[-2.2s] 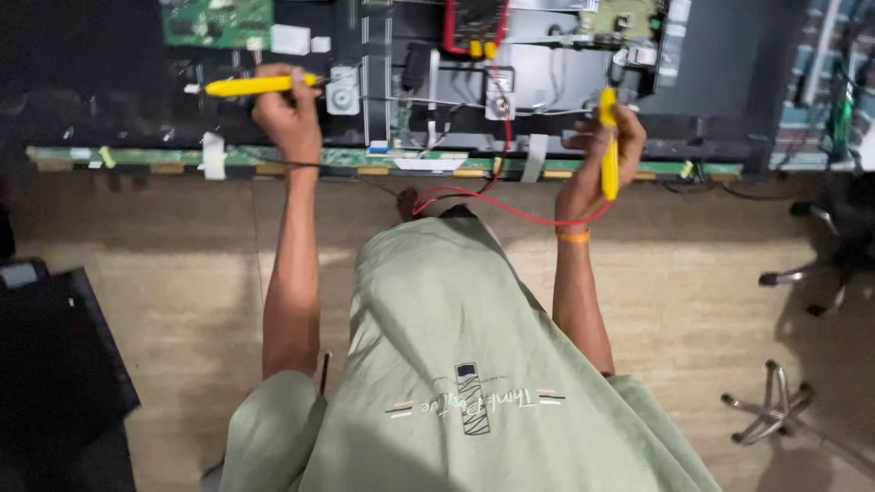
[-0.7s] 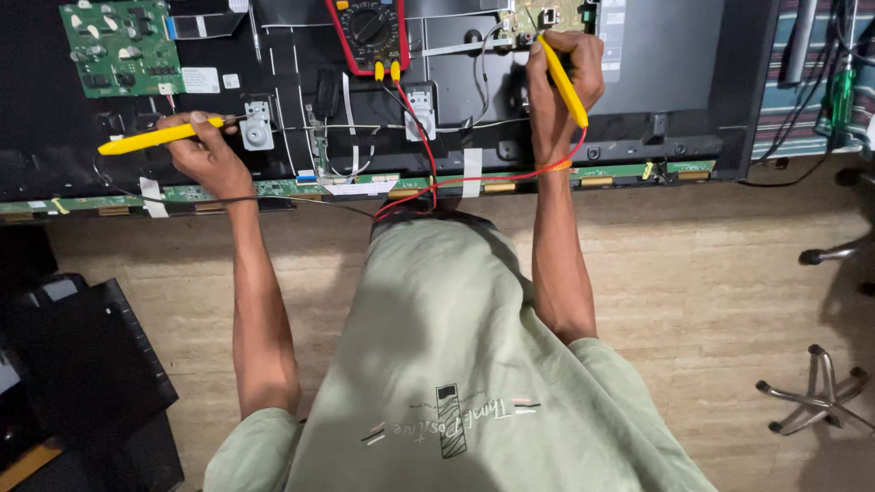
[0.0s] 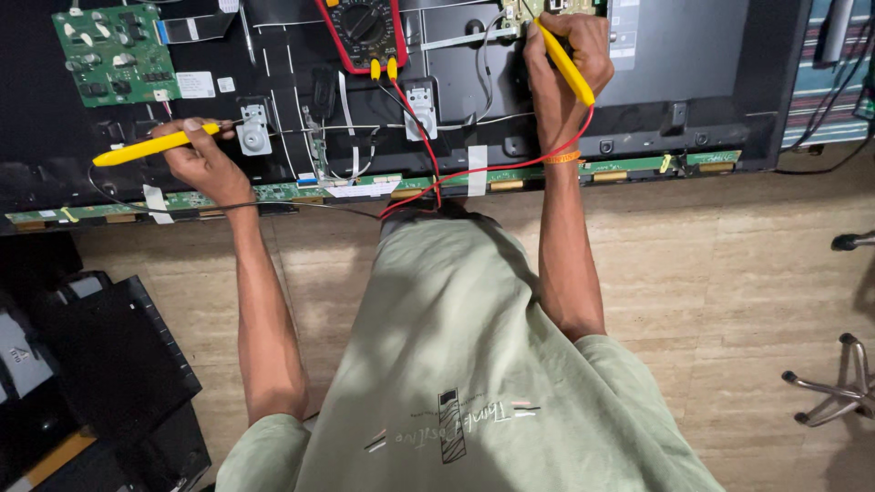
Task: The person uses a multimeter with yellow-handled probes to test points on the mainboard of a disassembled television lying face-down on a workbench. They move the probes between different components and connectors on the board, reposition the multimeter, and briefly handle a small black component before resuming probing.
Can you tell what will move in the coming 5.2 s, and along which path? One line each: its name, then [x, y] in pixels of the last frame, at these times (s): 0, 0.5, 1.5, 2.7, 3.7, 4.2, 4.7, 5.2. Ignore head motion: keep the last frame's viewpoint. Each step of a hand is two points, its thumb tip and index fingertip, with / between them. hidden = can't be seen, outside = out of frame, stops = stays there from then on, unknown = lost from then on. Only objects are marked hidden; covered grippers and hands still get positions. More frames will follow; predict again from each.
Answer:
yellow probe with red lead: [563, 61] [570, 32] [563, 37] [575, 43] stops
right hand: [536, 27]/[547, 24] outside/[554, 5] [534, 5]/[545, 10] [553, 3]/[563, 13] outside/[555, 10] stops

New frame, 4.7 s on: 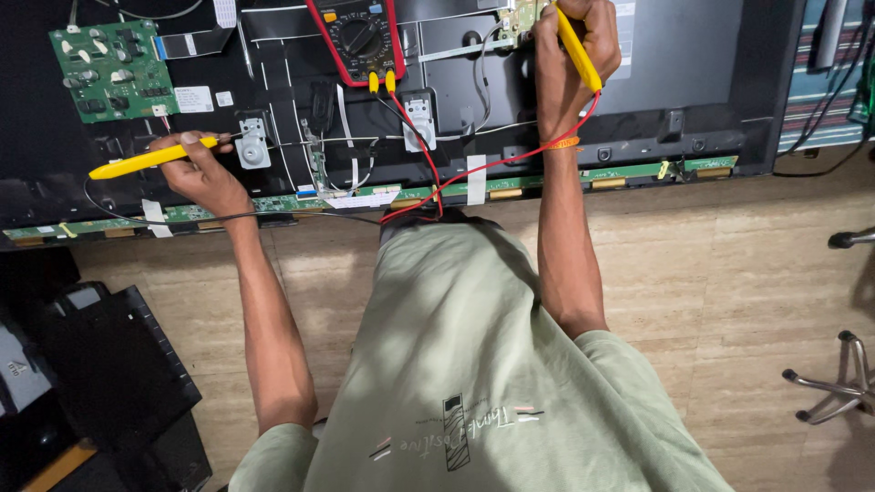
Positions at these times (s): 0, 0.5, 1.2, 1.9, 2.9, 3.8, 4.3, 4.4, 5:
yellow probe with red lead: [577, 48] [578, 46] [579, 51] [577, 50] [573, 23] stops
right hand: [554, 10]/[562, 20] [553, 7]/[561, 18] [552, 12]/[561, 25] [553, 9]/[561, 25] outside/[570, 6] stops

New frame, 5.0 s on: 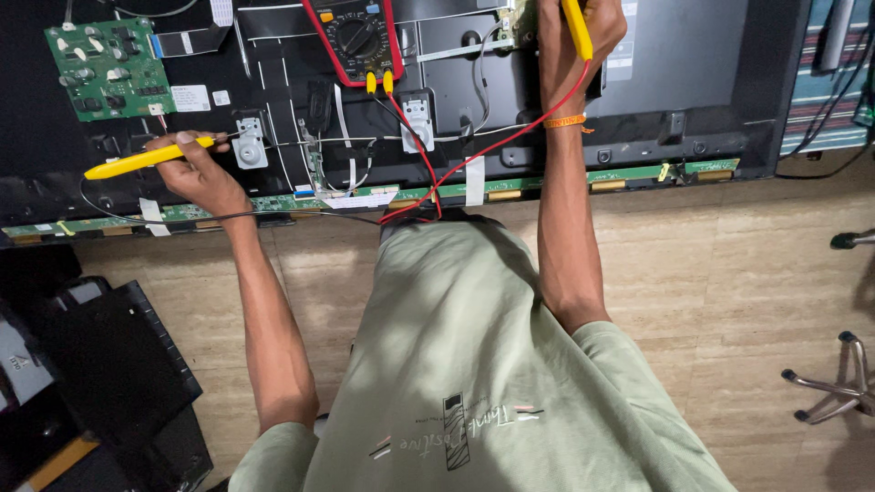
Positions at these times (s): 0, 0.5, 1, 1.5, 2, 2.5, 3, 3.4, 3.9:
right hand: outside/[572, 6] outside/[568, 6] outside/[563, 9] outside/[560, 10] outside/[560, 9] outside/[560, 13] outside/[559, 6] outside/[558, 8] outside

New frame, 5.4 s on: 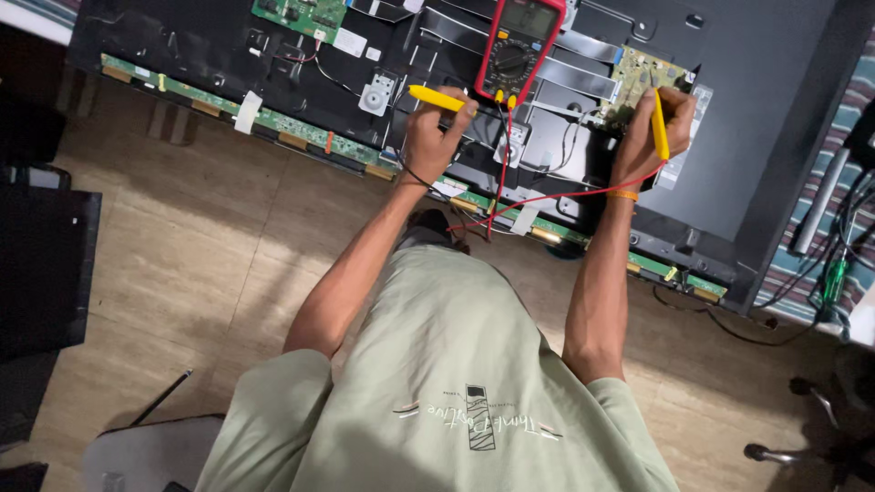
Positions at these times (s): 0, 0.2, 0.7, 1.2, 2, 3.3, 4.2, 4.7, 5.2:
yellow probe with black lead: [443, 100] [464, 103] [459, 108] [445, 107] [443, 111] stops
yellow probe with red lead: [659, 124] [660, 126] [659, 124] [655, 184] [650, 216] [646, 223] [646, 222] [648, 227] [719, 273]
left hand: [473, 105]/[467, 102] [491, 114]/[484, 109] [491, 120]/[482, 120] [481, 117]/[475, 119] [480, 118]/[474, 120] stops
right hand: [652, 92]/[659, 97] [655, 90]/[661, 93] [657, 88]/[664, 91] [658, 145]/[663, 142] [655, 178]/[663, 177] [648, 187]/[654, 191] [648, 186]/[654, 190] [655, 190]/[658, 194] [723, 289]/[713, 261]

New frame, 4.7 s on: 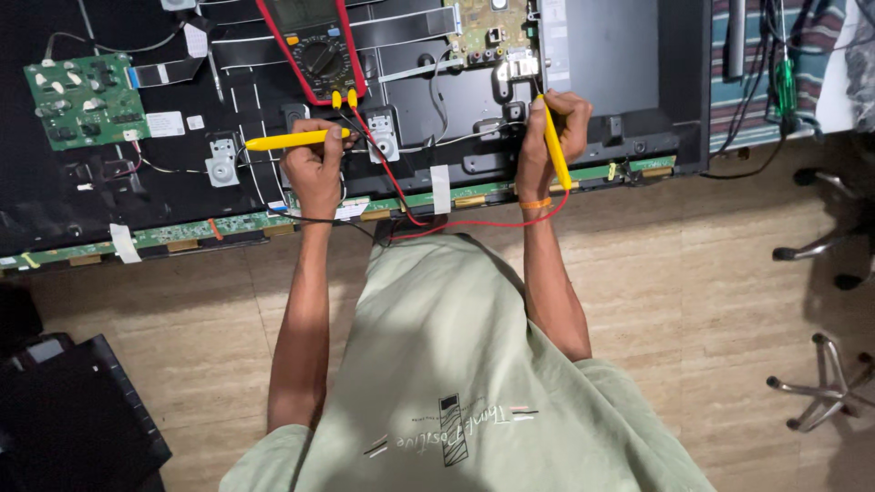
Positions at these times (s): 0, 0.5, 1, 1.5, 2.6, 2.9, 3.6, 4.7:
yellow probe with red lead: [554, 142] [576, 223] [633, 379] [613, 359] [594, 165] [561, 116] [517, 46] [512, 47]
right hand: [542, 103]/[547, 105] [585, 239]/[567, 213] [710, 468]/[657, 438] [656, 446]/[576, 383] [583, 145]/[583, 135] [546, 102]/[558, 82] [508, 35]/[519, 29] [501, 38]/[511, 31]

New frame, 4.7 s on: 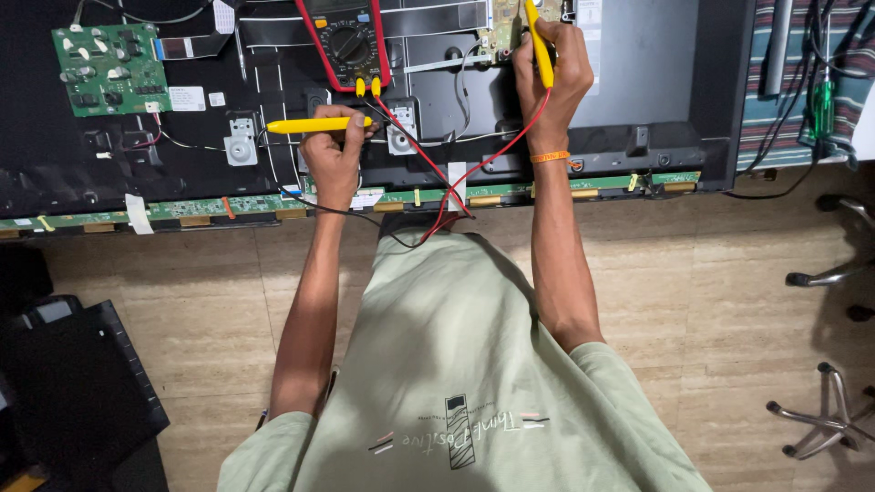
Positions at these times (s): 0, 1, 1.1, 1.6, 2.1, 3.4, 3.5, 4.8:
yellow probe with red lead: [540, 44] [543, 44] [543, 44] [544, 42] [549, 43] [564, 26] [566, 28] [558, 28]
right hand: [530, 33]/[542, 27] [535, 33]/[546, 27] [535, 33]/[547, 27] [537, 30]/[549, 23] [541, 31]/[552, 27] [551, 11]/[564, 11] [552, 9]/[564, 10] [546, 12]/[559, 10]

